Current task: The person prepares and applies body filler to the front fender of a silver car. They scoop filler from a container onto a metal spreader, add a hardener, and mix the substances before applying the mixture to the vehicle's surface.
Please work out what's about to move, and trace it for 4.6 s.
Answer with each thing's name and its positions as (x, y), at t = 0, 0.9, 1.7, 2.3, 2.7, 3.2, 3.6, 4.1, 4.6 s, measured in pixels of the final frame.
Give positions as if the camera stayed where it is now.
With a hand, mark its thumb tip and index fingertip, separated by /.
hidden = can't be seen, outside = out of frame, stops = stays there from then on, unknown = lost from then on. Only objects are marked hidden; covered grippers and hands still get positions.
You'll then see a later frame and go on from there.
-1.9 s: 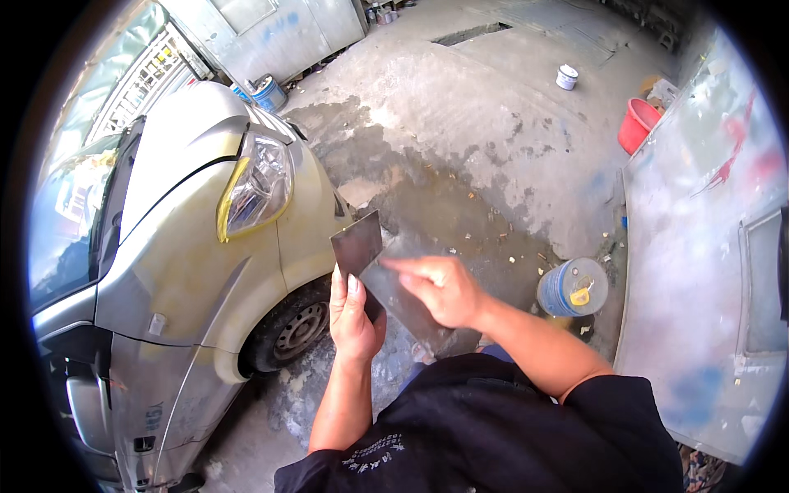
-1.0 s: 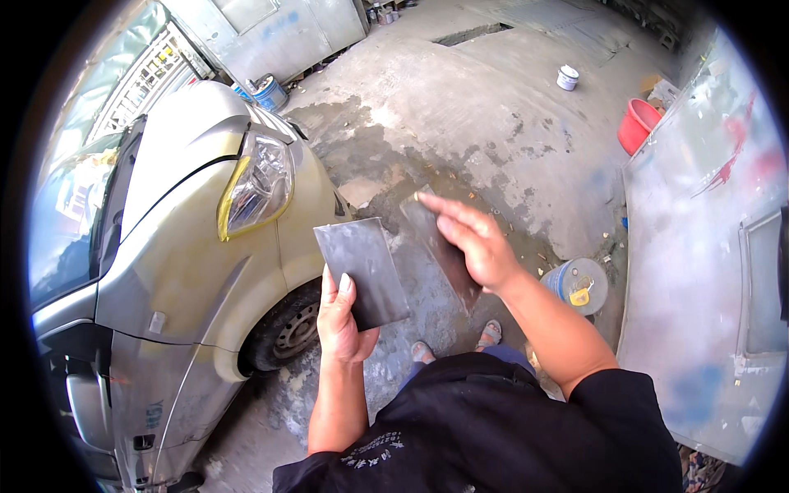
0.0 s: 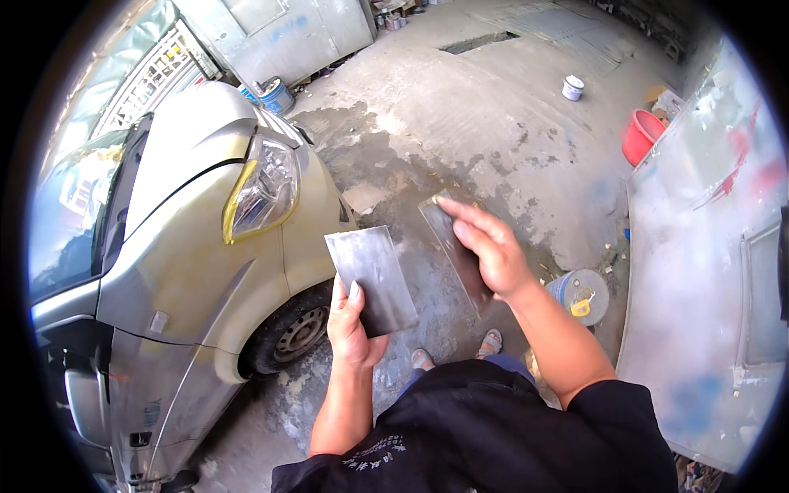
dark metal spreader: (374, 280) (395, 267) (394, 274) (379, 270) (395, 282) (407, 291) (418, 321) (436, 315) (396, 314)
shiny speckled metal spreader: (455, 255) (424, 341) (455, 252) (436, 312) (465, 256) (447, 244) (425, 271) (419, 261) (467, 270)
left hand: (358, 288)/(356, 253) (368, 256)/(404, 256) (396, 274)/(365, 239) (350, 280)/(382, 247) (376, 288)/(388, 256) (392, 291)/(401, 262) (407, 295)/(417, 271) (425, 315)/(431, 317) (385, 305)/(396, 304)
right hand: (458, 230)/(437, 210) (417, 320)/(395, 307) (455, 231)/(438, 211) (430, 296)/(415, 278) (468, 243)/(461, 214) (449, 234)/(446, 204) (437, 262)/(426, 230) (429, 282)/(432, 271) (470, 273)/(482, 277)

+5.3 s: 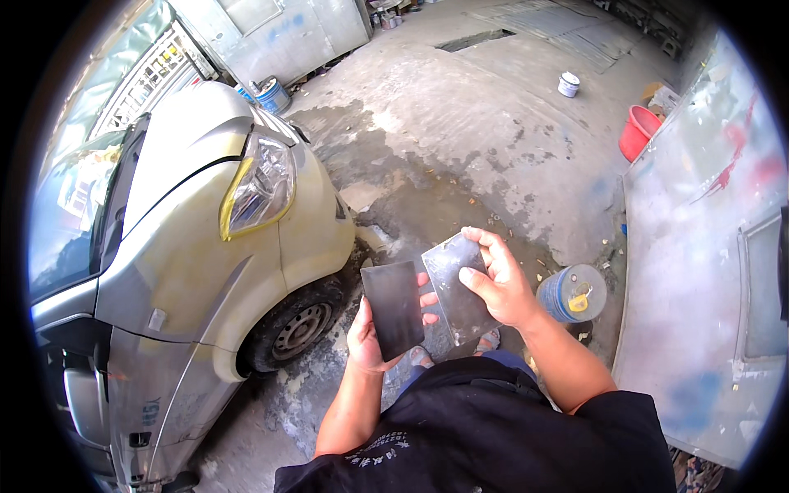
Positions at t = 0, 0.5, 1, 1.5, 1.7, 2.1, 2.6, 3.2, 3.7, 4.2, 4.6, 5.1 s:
dark metal spreader: (393, 308) (403, 317) (409, 313) (408, 294) (407, 291) (408, 295) (417, 308) (433, 329) (421, 318) (423, 324) (392, 310) (405, 299)
shiny speckled metal spreader: (462, 288) (449, 296) (470, 283) (450, 290) (445, 287) (441, 289) (445, 282) (447, 277) (480, 277) (457, 258) (458, 283) (446, 283)
left hand: (362, 297)/(408, 271) (389, 313)/(418, 296) (380, 300)/(410, 272) (406, 301)/(395, 271) (409, 299)/(398, 271) (409, 297)/(402, 271) (407, 294)/(404, 271) (421, 303)/(419, 282) (405, 305)/(404, 285) (413, 307)/(410, 298) (374, 289)/(375, 283) (408, 294)/(408, 282)
right hand: (465, 272)/(465, 230) (449, 279)/(448, 233) (474, 274)/(483, 225) (456, 287)/(477, 241) (453, 282)/(475, 235) (450, 287)/(469, 237) (453, 280)/(470, 231) (454, 274)/(473, 225) (476, 259)/(474, 226) (456, 272)/(463, 262) (460, 284)/(466, 284) (447, 285)/(457, 270)

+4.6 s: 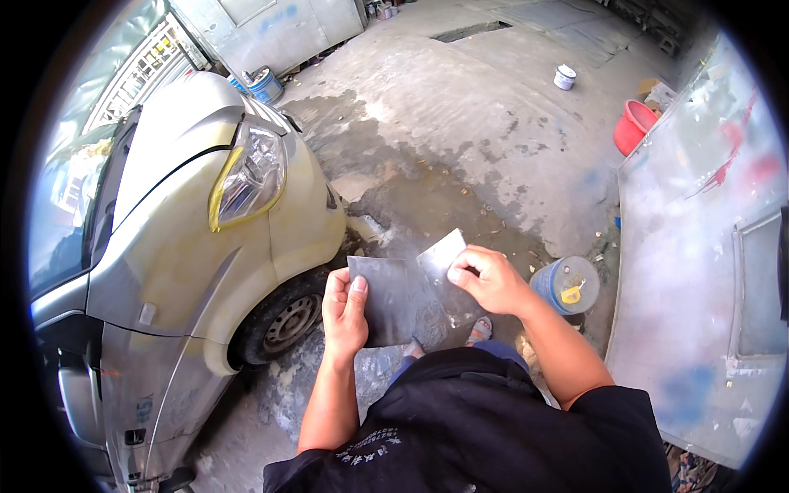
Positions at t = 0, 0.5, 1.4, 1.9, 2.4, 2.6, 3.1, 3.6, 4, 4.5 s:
dark metal spreader: (382, 301) (396, 289) (392, 290) (394, 290) (402, 291) (406, 293) (399, 290) (419, 319) (409, 315) (399, 320)
shiny speckled metal spreader: (450, 274) (437, 273) (424, 278) (423, 286) (436, 279) (445, 275) (436, 270) (439, 269) (426, 255) (441, 271)
left hand: (364, 279)/(366, 273) (399, 284)/(399, 272) (402, 289)/(402, 265) (403, 293)/(404, 263) (396, 290)/(401, 261) (398, 292)/(402, 264) (410, 294)/(408, 265) (421, 300)/(420, 273) (410, 297)/(410, 297) (395, 293)/(399, 292)
right hand: (453, 274)/(458, 275) (439, 275)/(449, 260) (429, 287)/(437, 276) (433, 297)/(436, 289) (442, 288)/(446, 280) (451, 275)/(456, 268) (438, 272)/(451, 263) (443, 271)/(451, 257) (436, 282)/(438, 264) (444, 278)/(454, 275)

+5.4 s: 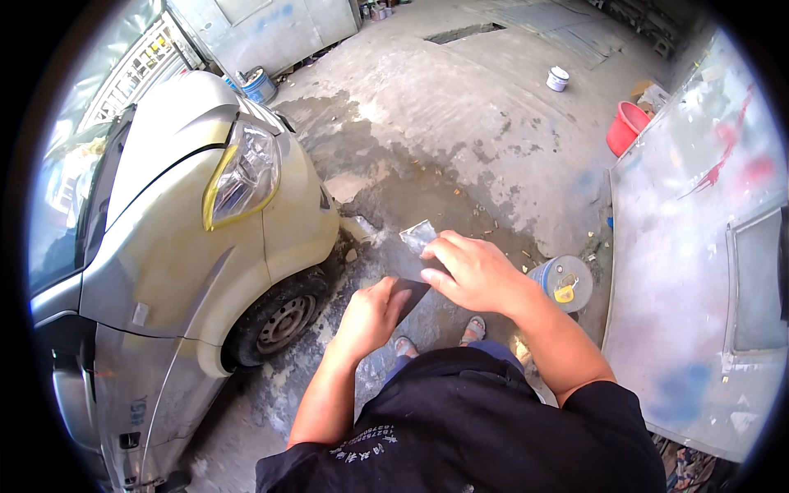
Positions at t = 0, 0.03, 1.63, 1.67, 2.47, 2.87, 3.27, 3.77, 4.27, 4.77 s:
dark metal spreader: (408, 297) (409, 299) (399, 284) (399, 284) (423, 273) (427, 272) (441, 281) (433, 275) (399, 248) (407, 228)
shiny speckled metal spreader: (423, 244) (417, 248) (431, 315) (431, 316) (477, 297) (496, 281) (473, 293) (464, 273) (481, 293) (452, 305)
left hand: (405, 295)/(398, 292) (406, 296)/(398, 292) (396, 273)/(383, 260) (396, 273)/(384, 260) (419, 264)/(411, 245) (423, 258)/(419, 239) (437, 267)/(437, 254) (429, 260)/(427, 247) (382, 231)/(382, 224) (410, 239)/(381, 194)
right hand: (438, 267)/(439, 258) (431, 271)/(433, 260) (454, 306)/(432, 281) (454, 308)/(432, 283) (481, 285)/(484, 263) (500, 267)/(499, 238) (458, 276)/(471, 280) (454, 270)/(460, 272) (478, 281)/(479, 273) (451, 281)/(436, 268)

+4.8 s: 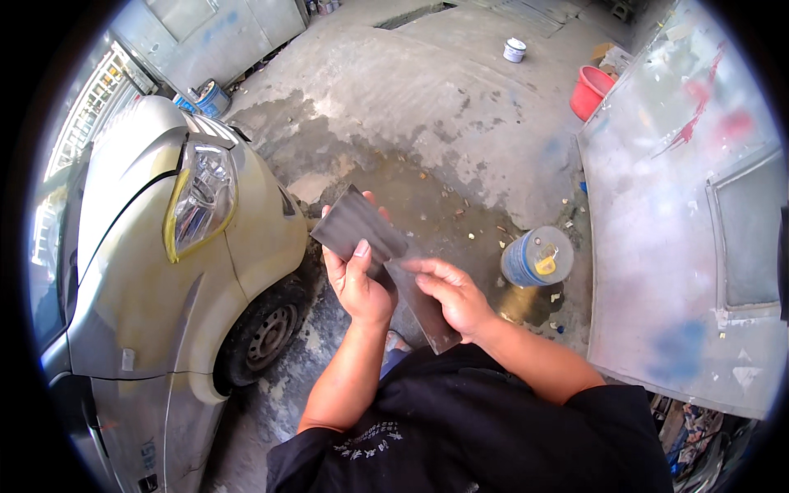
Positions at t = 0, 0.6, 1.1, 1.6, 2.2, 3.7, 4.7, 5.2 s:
dark metal spreader: (362, 235) (369, 229) (381, 258) (372, 245) (385, 254) (403, 315) (344, 327) (424, 320)
shiny speckled metal spreader: (425, 304) (422, 304) (448, 232) (465, 251) (472, 283) (396, 256) (391, 298) (450, 296)
left hand: (366, 247)/(329, 203) (359, 232)/(351, 193) (366, 246)/(365, 230) (375, 237)/(356, 219) (391, 249)/(377, 227) (401, 289)/(403, 295) (327, 287)/(341, 296) (416, 281)/(415, 286)
right hand: (420, 280)/(402, 268) (419, 272)/(402, 261) (457, 239)/(460, 204) (470, 260)/(467, 245) (465, 261)/(486, 266) (404, 265)/(417, 266) (396, 299)/(378, 265) (435, 286)/(439, 277)

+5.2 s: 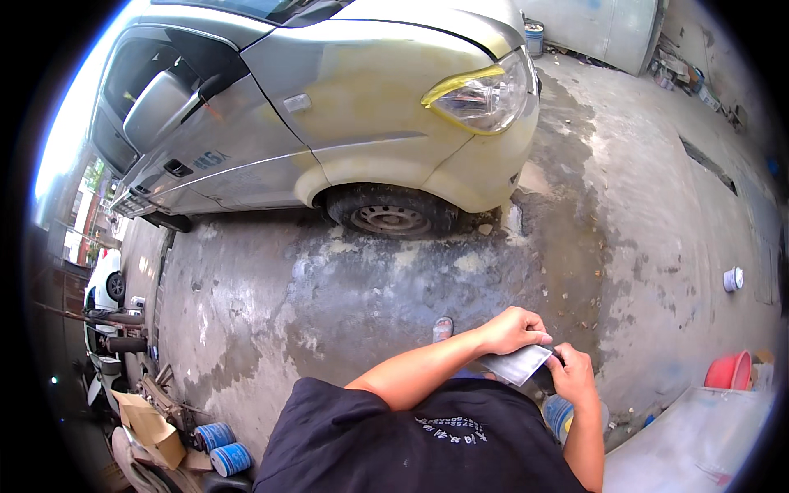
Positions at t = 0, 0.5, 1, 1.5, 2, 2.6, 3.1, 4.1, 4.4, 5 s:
dark metal spreader: (515, 362) (463, 328) (453, 259) (486, 290) (492, 301) (496, 303) (501, 312) (508, 325) stops
shiny speckled metal spreader: (545, 372) (554, 306) hidden hidden hidden hidden hidden hidden hidden hidden
left hand: (547, 339)/(540, 339) (484, 297)/(480, 303) (445, 233)/(447, 234) (365, 199)/(355, 202) (385, 175)/(369, 188) (374, 175)/(359, 187) (442, 188)/(429, 193) (393, 172)/(387, 183) stops
right hand: (548, 356)/(556, 355) (558, 292)/(562, 285) (445, 275)/(456, 285) (484, 283)/(502, 304) (491, 297)/(507, 317) (495, 299)/(510, 318) (500, 307)/(515, 326) (508, 323)/(520, 344) stops

